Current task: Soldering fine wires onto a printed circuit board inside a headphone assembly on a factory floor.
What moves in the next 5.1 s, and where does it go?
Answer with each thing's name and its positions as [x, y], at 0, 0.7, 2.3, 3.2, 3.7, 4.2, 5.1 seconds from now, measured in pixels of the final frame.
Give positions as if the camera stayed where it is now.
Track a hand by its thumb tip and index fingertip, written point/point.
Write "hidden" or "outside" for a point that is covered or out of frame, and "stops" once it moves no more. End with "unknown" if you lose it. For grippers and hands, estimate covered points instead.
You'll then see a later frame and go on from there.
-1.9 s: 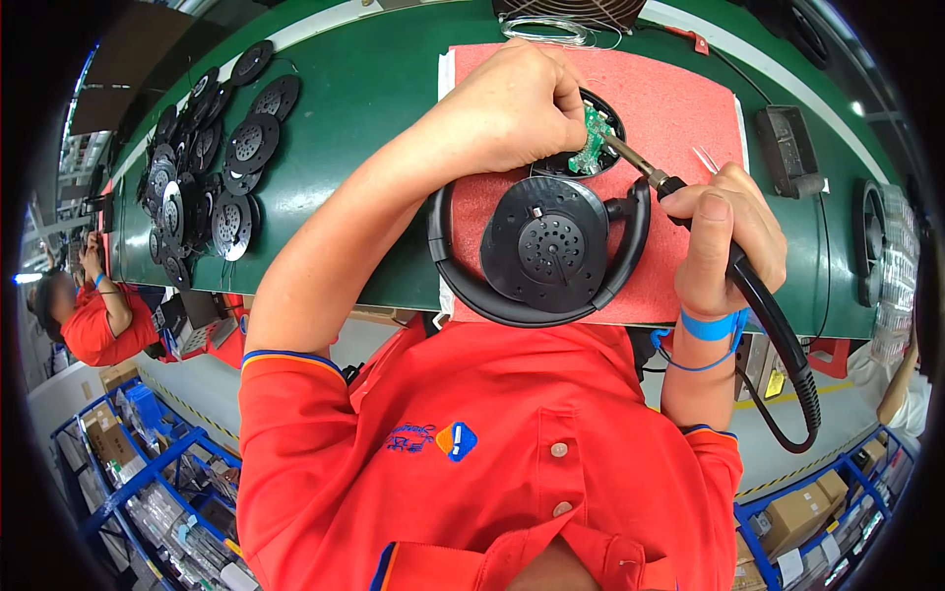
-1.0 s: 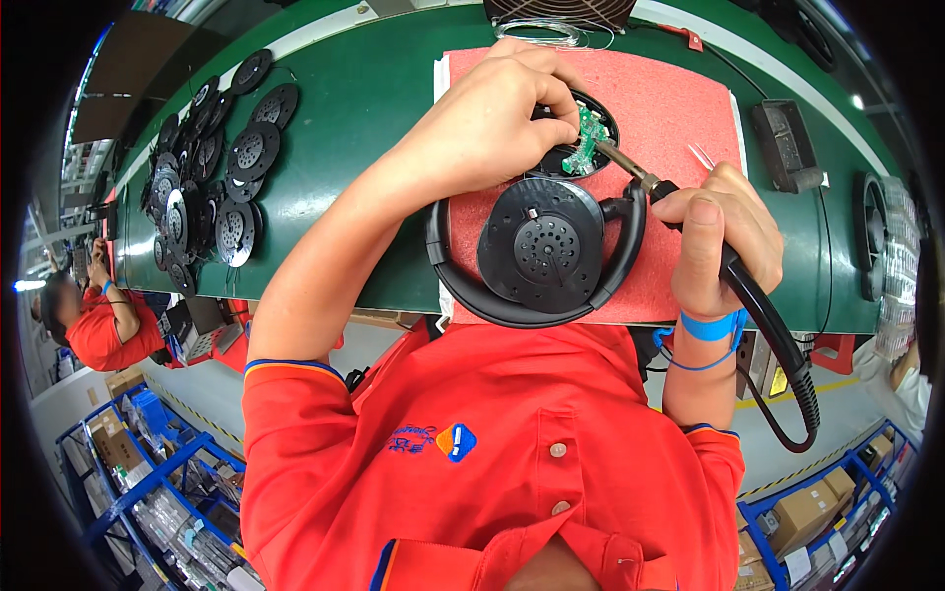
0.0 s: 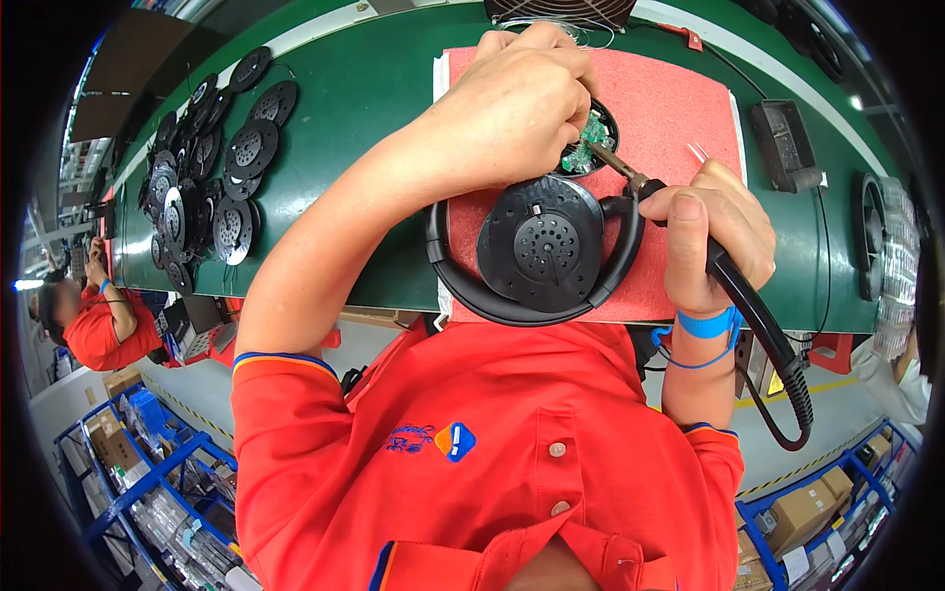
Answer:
soldering iron: [688, 229] [695, 230] [689, 233] [688, 233] [691, 226] [840, 174] [797, 52]
black headphone assembly: [539, 222] [539, 222] [539, 222] [539, 222] [539, 222] [540, 218] [480, 221]
left hand: [569, 120]/[570, 123] [558, 120]/[566, 121] [568, 130]/[565, 121] [570, 128]/[564, 122] [569, 123]/[569, 118] [556, 138]/[554, 126] [413, 232]/[410, 197]
right hand: [669, 186]/[659, 207] [675, 193]/[668, 214] [664, 194]/[658, 213] [669, 190]/[661, 210] [683, 189]/[666, 206] [846, 163]/[824, 133] [789, 45]/[786, 22]

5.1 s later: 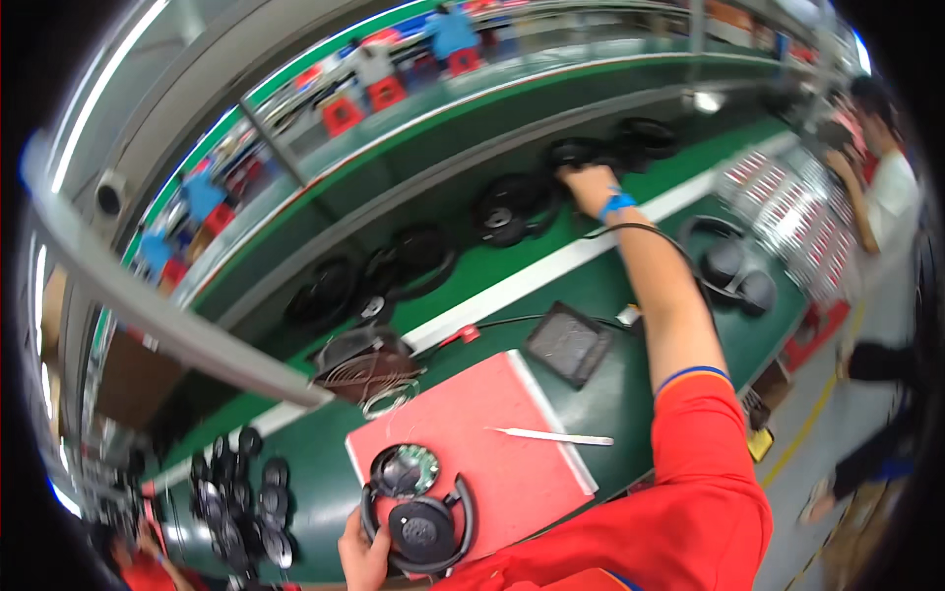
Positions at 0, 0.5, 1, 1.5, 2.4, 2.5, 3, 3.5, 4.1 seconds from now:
soldering iron: [588, 189] [658, 214] [689, 397] [472, 434] [587, 348] [549, 397] [458, 453] [461, 441] [443, 449]
black headphone assembly: [416, 513] [234, 398] [244, 366] [249, 383] [249, 383] [249, 383] [249, 383] [249, 383] hidden
black headphone assembly: [582, 157] [649, 199] [622, 444] [415, 513] [445, 485] [445, 485] [445, 489] [448, 486] [428, 498]
round black speaker plate: [248, 442] [248, 442] [248, 442] [248, 442] [248, 442] [248, 442] [248, 442] [248, 432] [386, 536]
left hand: [382, 529]/[374, 509] [215, 423]/[220, 425] [234, 390]/[235, 379] [365, 515]/[359, 513] [430, 543]/[400, 522] [408, 481]/[387, 467] [312, 454]/[309, 450] [286, 430]/[286, 427] [406, 481]/[410, 478]
right hand: [579, 191]/[563, 173] [658, 243]/[649, 231] [671, 425]/[675, 436] [450, 455]/[449, 452] [579, 369]/[569, 358] [538, 420]/[531, 412] [464, 466]/[447, 464] [464, 454]/[445, 452] [425, 474]/[421, 457]

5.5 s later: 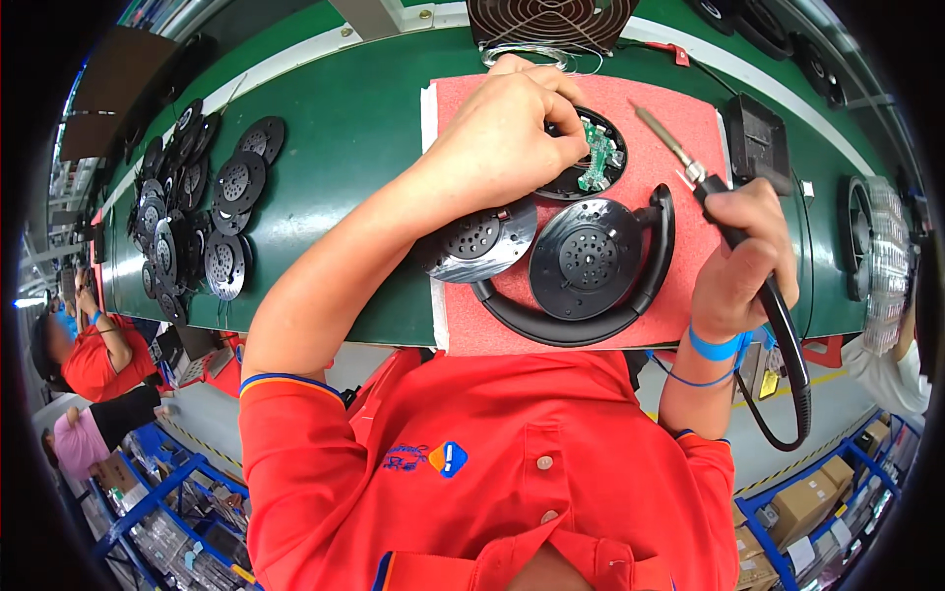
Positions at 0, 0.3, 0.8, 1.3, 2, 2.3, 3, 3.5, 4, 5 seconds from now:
soldering iron: [731, 222] [711, 240] [696, 237] [691, 234] [705, 242] [701, 243] [695, 241] [703, 245] [711, 242] [691, 239]
right hand: [744, 241]/[718, 197] [713, 213]/[696, 223] [692, 210]/[675, 216] [688, 207]/[669, 214] [708, 212]/[689, 223] [694, 210]/[680, 223] [691, 214]/[673, 221] [701, 217]/[684, 225] [716, 209]/[691, 216] [685, 210]/[668, 217]

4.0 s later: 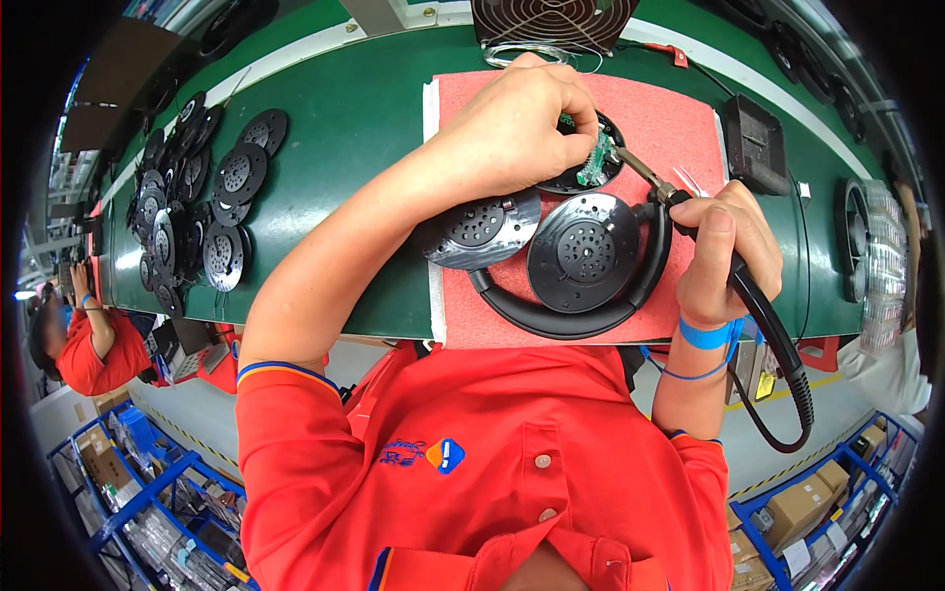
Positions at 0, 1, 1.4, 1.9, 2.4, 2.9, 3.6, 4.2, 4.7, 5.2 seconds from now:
soldering iron: [709, 236] [689, 233] [697, 237] [694, 243] [687, 241] [821, 259] [836, 212] [695, 148] [695, 133] [692, 150]
small silver battery with wires: [805, 189] [805, 189] [805, 189] [805, 189] [805, 189] [805, 189] [800, 175] [598, 132] [554, 142] [536, 151]
left hand: [580, 142]/[582, 136] [579, 140]/[574, 135] [578, 140]/[573, 135] [578, 145]/[577, 139] [577, 142]/[573, 136] [567, 145]/[564, 141] [589, 157]/[594, 137] [585, 137]/[602, 110] [593, 149]/[592, 149] [592, 149]/[591, 147]
right hand: [713, 203]/[689, 211] [683, 204]/[666, 212] [698, 210]/[679, 218] [678, 209]/[671, 223] [677, 208]/[663, 220] [823, 208]/[831, 204] [804, 189]/[822, 180] [628, 163]/[651, 135] [619, 150]/[653, 109] [612, 165]/[649, 118]

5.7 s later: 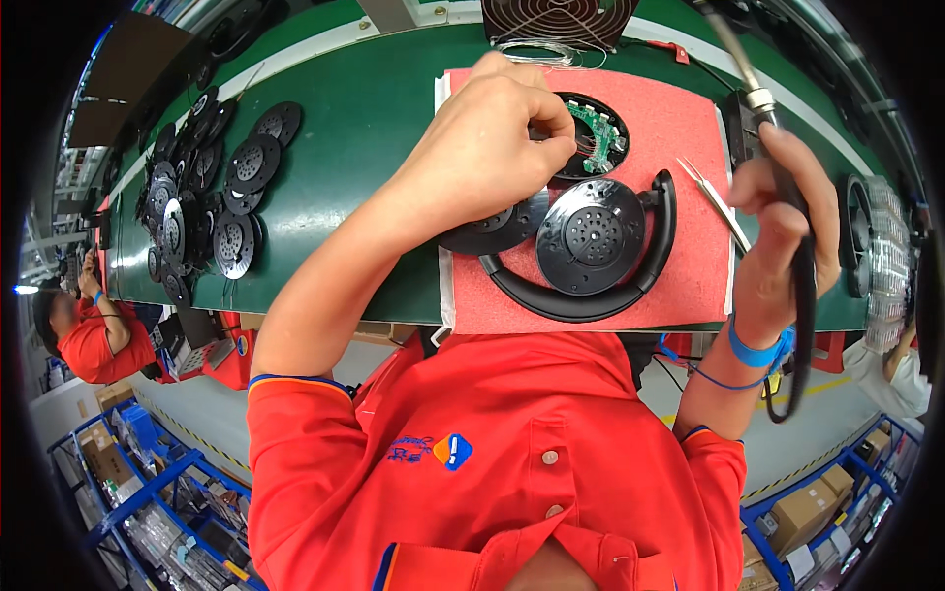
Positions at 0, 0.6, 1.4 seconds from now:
soldering iron: [783, 170] [707, 226] [700, 220]
right hand: [776, 189]/[757, 138] [707, 196]/[679, 211] [705, 185]/[671, 203]

